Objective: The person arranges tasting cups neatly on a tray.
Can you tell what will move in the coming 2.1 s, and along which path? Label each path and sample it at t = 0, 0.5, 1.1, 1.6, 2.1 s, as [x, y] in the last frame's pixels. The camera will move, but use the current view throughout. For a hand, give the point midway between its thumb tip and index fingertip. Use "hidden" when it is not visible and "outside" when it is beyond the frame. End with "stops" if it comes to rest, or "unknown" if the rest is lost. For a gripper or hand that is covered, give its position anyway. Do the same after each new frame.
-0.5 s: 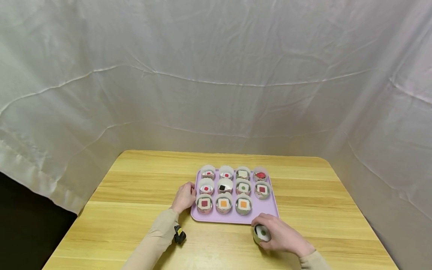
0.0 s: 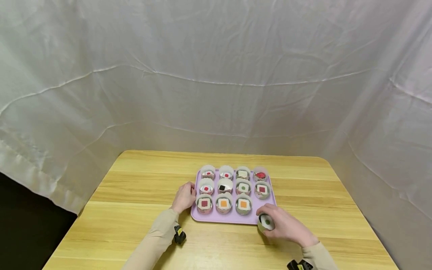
tasting cup with green-dot sushi piece: [266, 223] [266, 214] [265, 210] stops
right hand: [261, 224] [261, 215] [261, 208] stops

